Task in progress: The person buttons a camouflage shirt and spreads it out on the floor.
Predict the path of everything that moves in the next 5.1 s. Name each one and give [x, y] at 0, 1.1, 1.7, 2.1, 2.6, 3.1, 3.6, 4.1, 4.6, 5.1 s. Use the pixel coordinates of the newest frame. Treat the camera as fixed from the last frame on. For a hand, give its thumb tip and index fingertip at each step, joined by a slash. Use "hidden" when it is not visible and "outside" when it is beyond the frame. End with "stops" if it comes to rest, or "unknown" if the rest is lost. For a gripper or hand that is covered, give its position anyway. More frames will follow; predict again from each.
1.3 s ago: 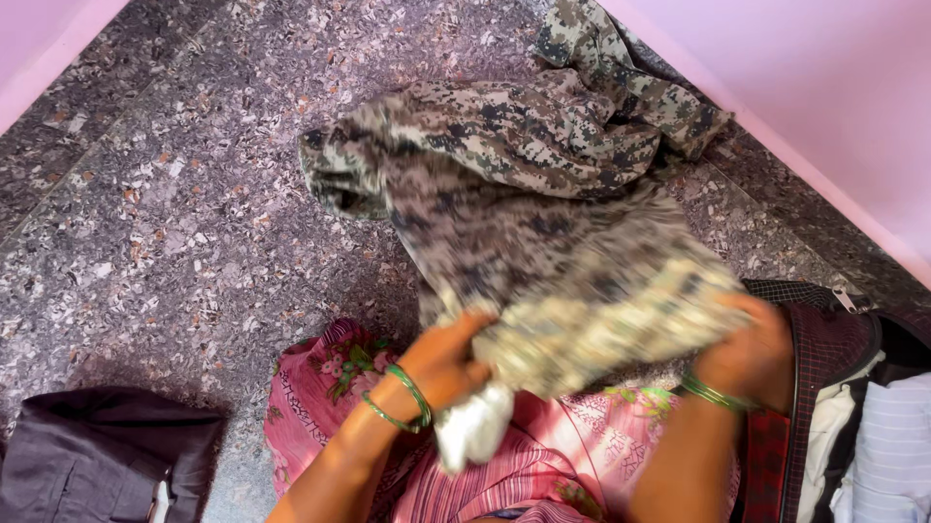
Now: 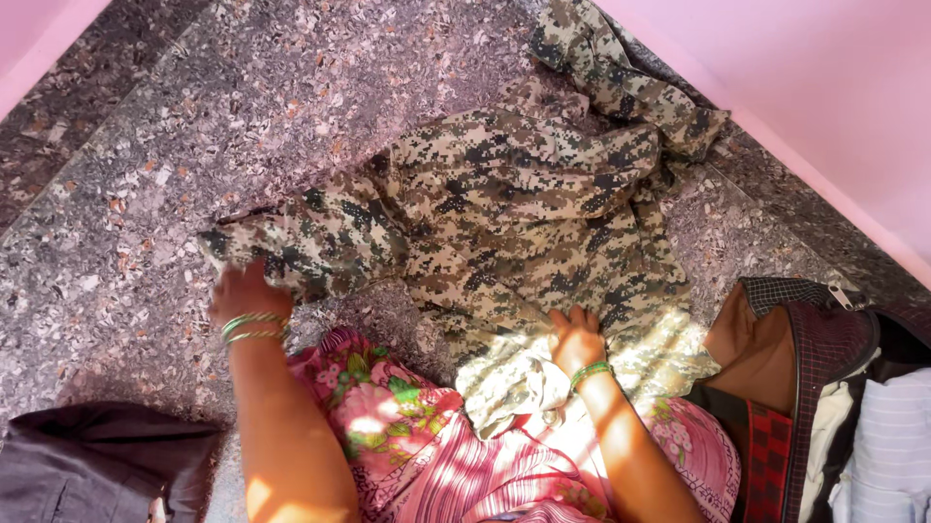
camouflage shirt: [531, 232] [469, 251] [479, 255] [480, 140] [482, 169] [476, 180] [477, 196] [455, 201] [473, 178] [477, 162]
left hand: [290, 293]/[268, 267] [296, 247]/[255, 222] [383, 208]/[336, 180] [368, 81]/[312, 23] [408, 379]/[434, 334] [369, 261]/[328, 254] [342, 286]/[324, 275] [478, 174]/[458, 130] [521, 87]/[511, 51] [510, 53]/[499, 16]
right hand: [551, 340]/[554, 312] [669, 251]/[675, 248] [574, 202]/[584, 197] [584, 91]/[619, 46] [543, 355]/[544, 306] [603, 316]/[632, 291] [618, 348]/[618, 346] [700, 220]/[747, 192] [818, 227]/[793, 233] [676, 230]/[717, 189]

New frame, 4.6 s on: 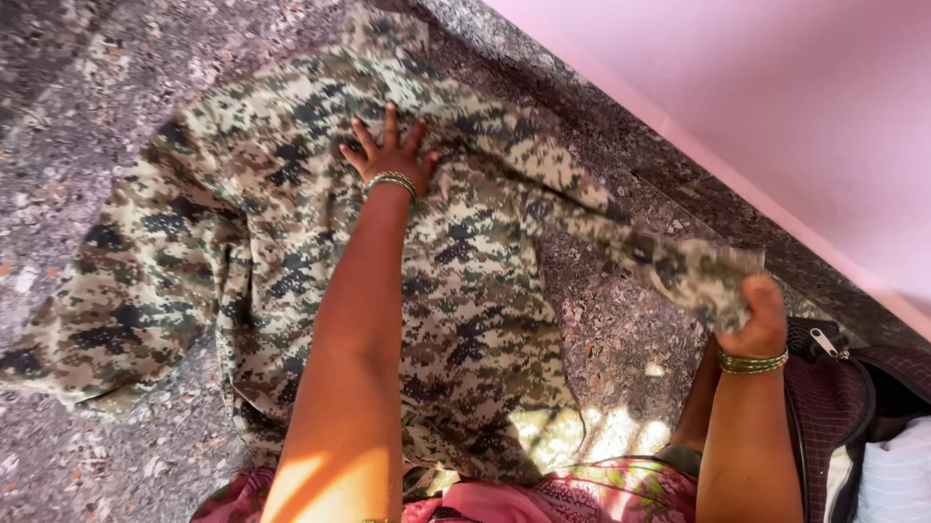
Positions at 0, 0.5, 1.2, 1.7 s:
camouflage shirt: [393, 261] [397, 239] [389, 233] [392, 234]
left hand: [435, 157]/[420, 120] [418, 124]/[401, 87] [412, 116]/[395, 78] [409, 118]/[391, 80]
right hand: [753, 285]/[731, 292] [614, 288]/[647, 243] [872, 406]/[870, 404] [761, 426]/[754, 407]

